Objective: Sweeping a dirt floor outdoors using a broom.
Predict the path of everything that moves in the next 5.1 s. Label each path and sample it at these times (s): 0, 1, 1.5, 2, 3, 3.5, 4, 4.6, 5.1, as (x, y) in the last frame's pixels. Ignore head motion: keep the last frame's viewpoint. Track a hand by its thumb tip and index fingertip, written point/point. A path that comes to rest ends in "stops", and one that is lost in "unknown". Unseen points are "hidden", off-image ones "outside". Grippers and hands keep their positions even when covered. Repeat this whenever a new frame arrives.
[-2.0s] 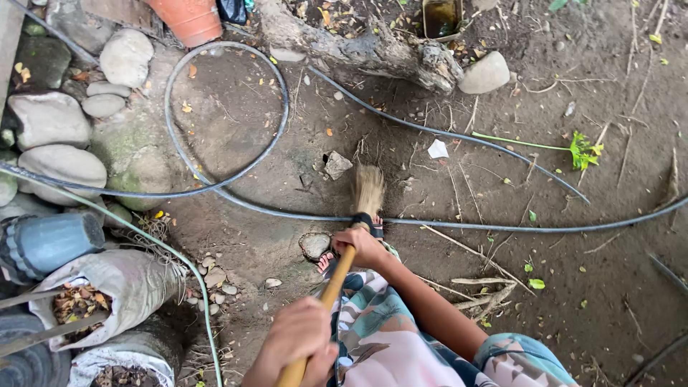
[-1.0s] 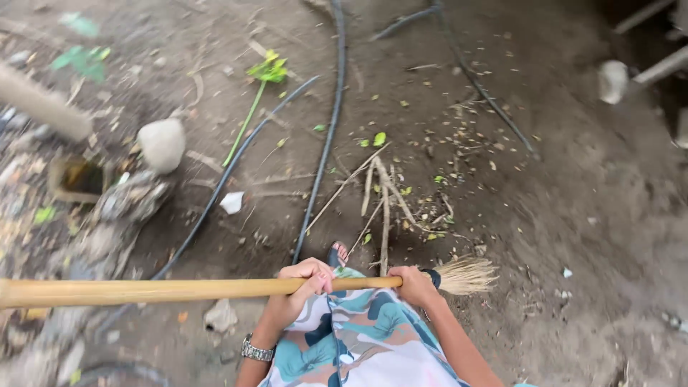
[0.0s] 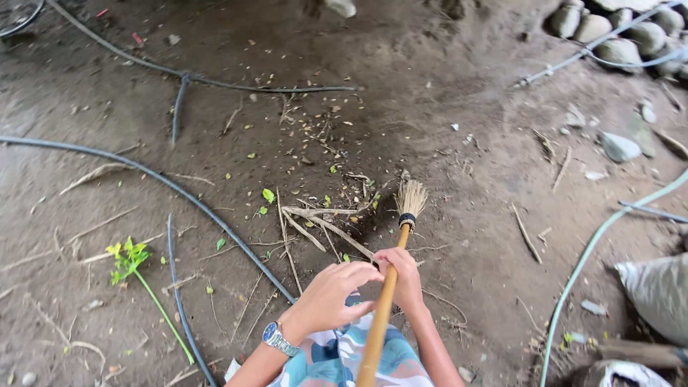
stick broom with wooden handle: (390, 282) (493, 274) (495, 320) (367, 276) (453, 314) (402, 301) (419, 365) (423, 304) (431, 327)
left hand: (373, 309)/(380, 280) (383, 284)/(386, 272) (482, 323)/(487, 322) (350, 272)/(353, 269) (436, 314)/(440, 315) (388, 296)/(389, 293) (414, 365)/(416, 363) (406, 306)/(410, 300) (421, 325)/(421, 321)
right hand: (380, 265)/(378, 259) (533, 292)/(513, 298) outside (428, 339)/(411, 351) (482, 380)/(446, 378) (449, 366)/(429, 375) unknown

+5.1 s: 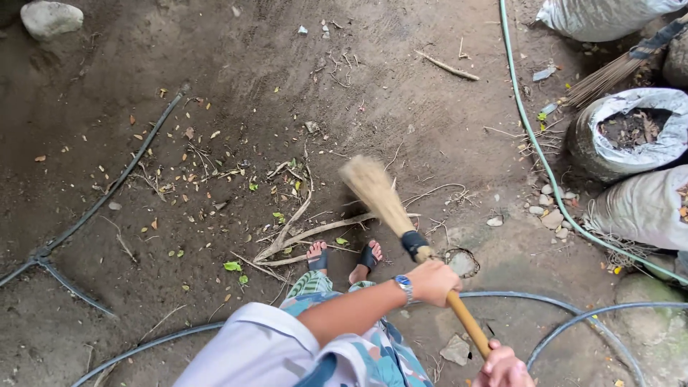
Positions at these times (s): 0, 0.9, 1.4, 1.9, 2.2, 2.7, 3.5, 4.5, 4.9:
stick broom with wooden handle: (455, 300) (423, 310) (412, 275) (406, 242) (381, 232) (432, 152) (405, 116) (327, 226) (342, 207)
left hand: (445, 302)/(443, 296) (420, 311)/(418, 306) (414, 274)/(417, 269) (407, 242)/(406, 237) (381, 231)/(382, 228) (431, 152)/(421, 159) (405, 130)/(399, 126) (334, 232)/(330, 223) (348, 217)/(343, 211)
right hand: (513, 361)/(495, 377) (484, 344)/(475, 373) (445, 315)/(436, 330) (484, 321)/(464, 342) (434, 258)/(426, 276) (539, 143)/(529, 170) (501, 89)/(503, 118) (375, 217)/(369, 224) (420, 208)/(413, 225)

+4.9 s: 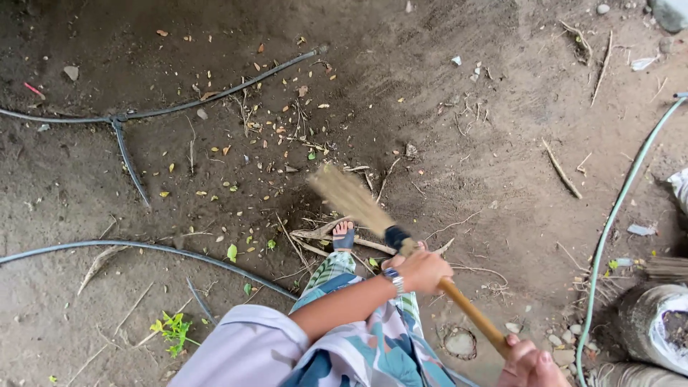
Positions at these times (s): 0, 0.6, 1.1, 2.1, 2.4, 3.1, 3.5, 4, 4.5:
stick broom with wooden handle: (448, 287) (457, 296) (459, 308) (427, 306) (443, 300) (416, 277) (415, 264) (394, 243) (462, 257)
left hand: (439, 290)/(438, 282) (442, 293)/(443, 288) (445, 303)/(447, 298) (412, 300)/(414, 297) (426, 299)/(431, 297) (411, 271)/(410, 267) (406, 264)/(405, 261) (388, 242)/(390, 236) (454, 259)/(452, 253)
right hand: (543, 357)/(526, 365) (563, 381)/outside (582, 386)/outside outside (489, 381)/outside (452, 326)/(443, 329) (502, 314)/(491, 342) (447, 272)/(438, 277) (525, 296)/(513, 301)

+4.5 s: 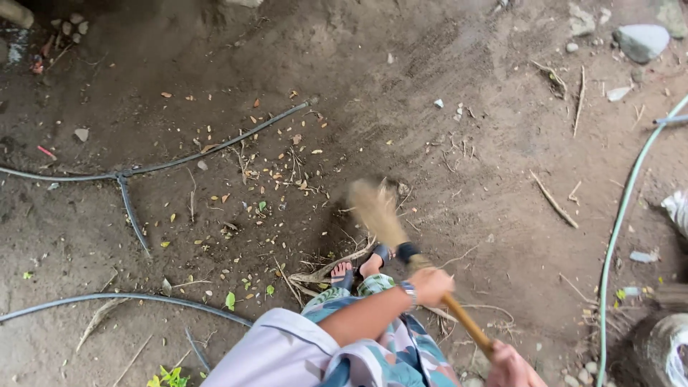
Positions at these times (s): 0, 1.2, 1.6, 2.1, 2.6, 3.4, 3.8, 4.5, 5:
stick broom with wooden handle: (450, 302) (408, 232) (483, 202) (426, 204) (347, 233) (323, 229) (380, 189) (372, 141) (365, 148)
left hand: (445, 303)/(443, 296) (398, 240)/(395, 236) (481, 212)/(479, 209) (428, 209)/(419, 211) (346, 243)/(350, 239) (325, 237)/(323, 235) (387, 198)/(386, 196) (381, 156)/(375, 154) (364, 163)/(362, 162)
right hand: (512, 345)/(501, 351) (494, 227)/(497, 249) (569, 250)/(531, 275) (531, 250)/(490, 276) (434, 220)/(420, 244) (384, 215)/(386, 238) (414, 221)/(405, 241) (427, 136)/(426, 166) (430, 122)/(430, 141)

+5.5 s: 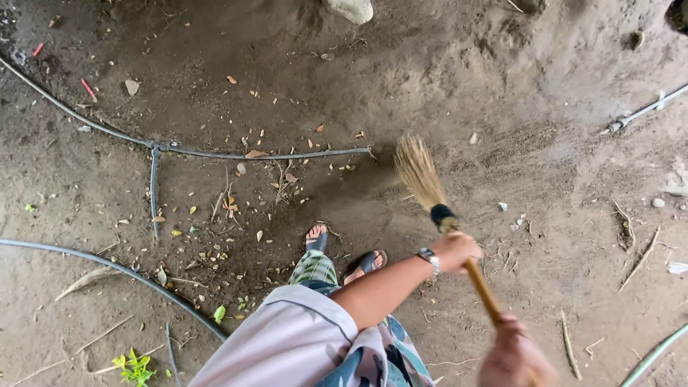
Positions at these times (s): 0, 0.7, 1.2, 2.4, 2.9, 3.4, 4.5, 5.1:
stick broom with wooden handle: (473, 270) (408, 255) (387, 260) (341, 301) (447, 270) (387, 244) (317, 212) (328, 237)
left hand: (472, 265)/(462, 266) (416, 251)/(406, 250) (387, 255)/(380, 257) (339, 291)/(339, 293) (440, 267)/(429, 268) (399, 240)/(385, 244) (326, 214)/(321, 211) (331, 234)/(328, 234)
right hand: (523, 339)/(506, 353) (444, 300)/(441, 316) (473, 315)/(463, 330) (399, 326)/(399, 345) (519, 328)/(507, 327) (433, 303)/(430, 296) (336, 235)/(331, 242) (355, 265)/(352, 269)

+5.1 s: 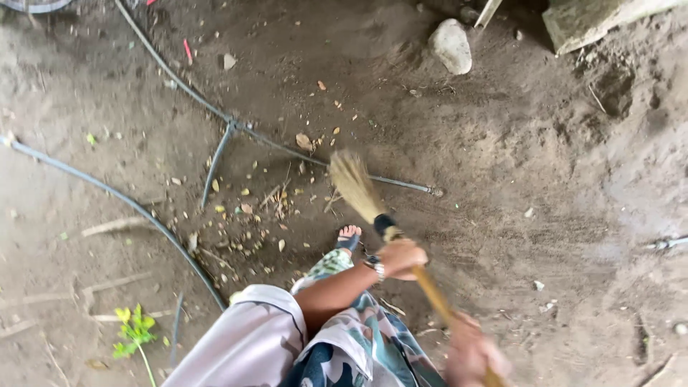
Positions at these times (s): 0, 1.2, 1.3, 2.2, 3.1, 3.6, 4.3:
stick broom with wooden handle: (421, 275) (405, 332) (390, 329) (409, 319) (321, 256) (380, 273) (370, 247)
left hand: (412, 270)/(409, 268) (399, 322)/(397, 319) (392, 317)/(388, 314) (412, 314)/(406, 309) (321, 256)/(318, 253) (380, 272)/(371, 267) (378, 253)/(372, 248)
right hand: (462, 317)/(456, 319) outside outside (424, 380)/outside (334, 308)/(323, 316) unknown

